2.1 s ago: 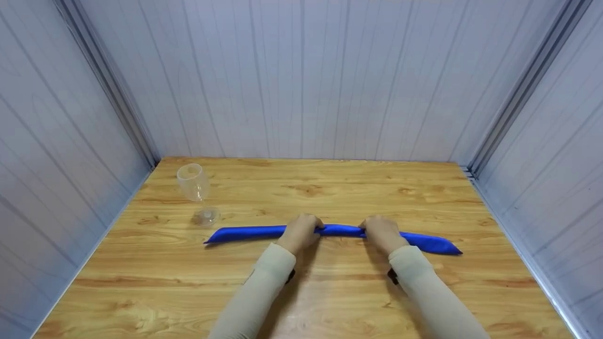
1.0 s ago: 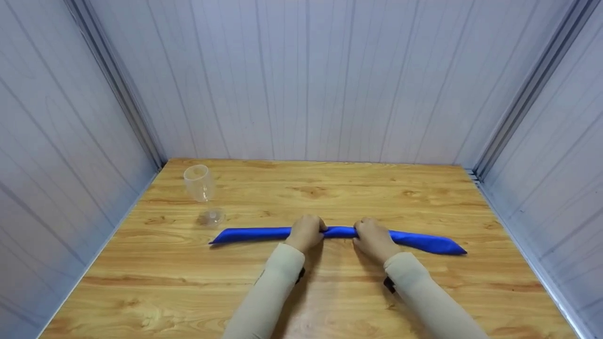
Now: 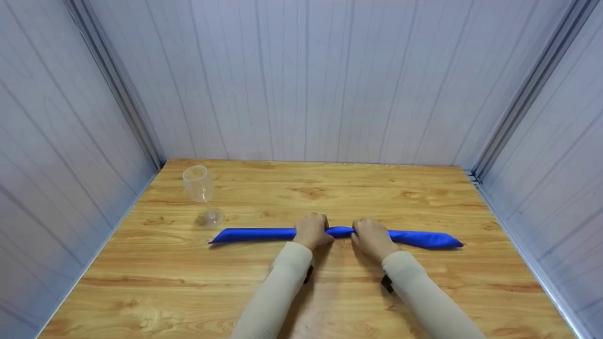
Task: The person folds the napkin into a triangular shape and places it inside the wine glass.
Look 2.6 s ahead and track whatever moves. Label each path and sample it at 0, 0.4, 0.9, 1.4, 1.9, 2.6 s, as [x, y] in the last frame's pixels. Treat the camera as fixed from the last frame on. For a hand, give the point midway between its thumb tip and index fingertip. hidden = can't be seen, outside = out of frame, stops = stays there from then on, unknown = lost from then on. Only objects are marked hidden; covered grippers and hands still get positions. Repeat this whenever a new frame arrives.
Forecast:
blue satin napkin: [340, 232] [341, 231] [338, 224] [342, 216] [345, 203] [351, 189]
left hand: [327, 233] [326, 232] [324, 225] [331, 217] [335, 205] [342, 189]
right hand: [351, 232] [350, 231] [347, 225] [349, 217] [350, 205] [353, 191]

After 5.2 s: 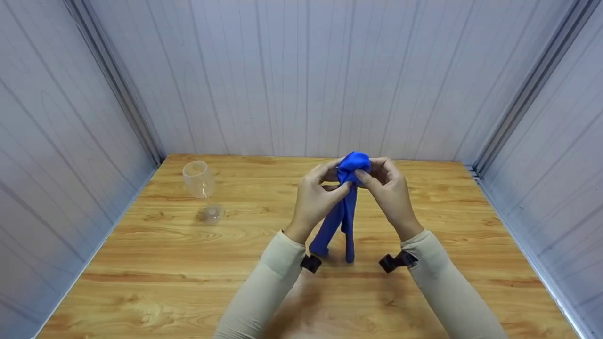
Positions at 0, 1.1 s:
right hand: [356, 167] [334, 193]

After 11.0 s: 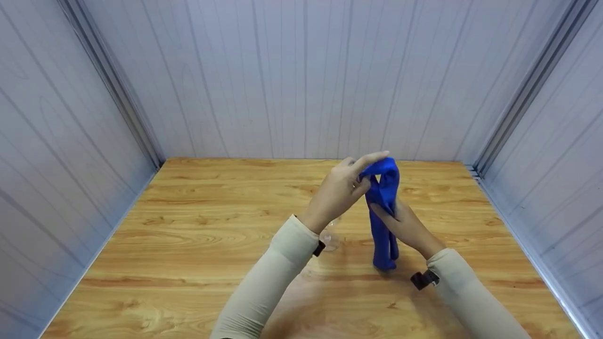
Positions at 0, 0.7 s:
left hand: [374, 164] [378, 176]

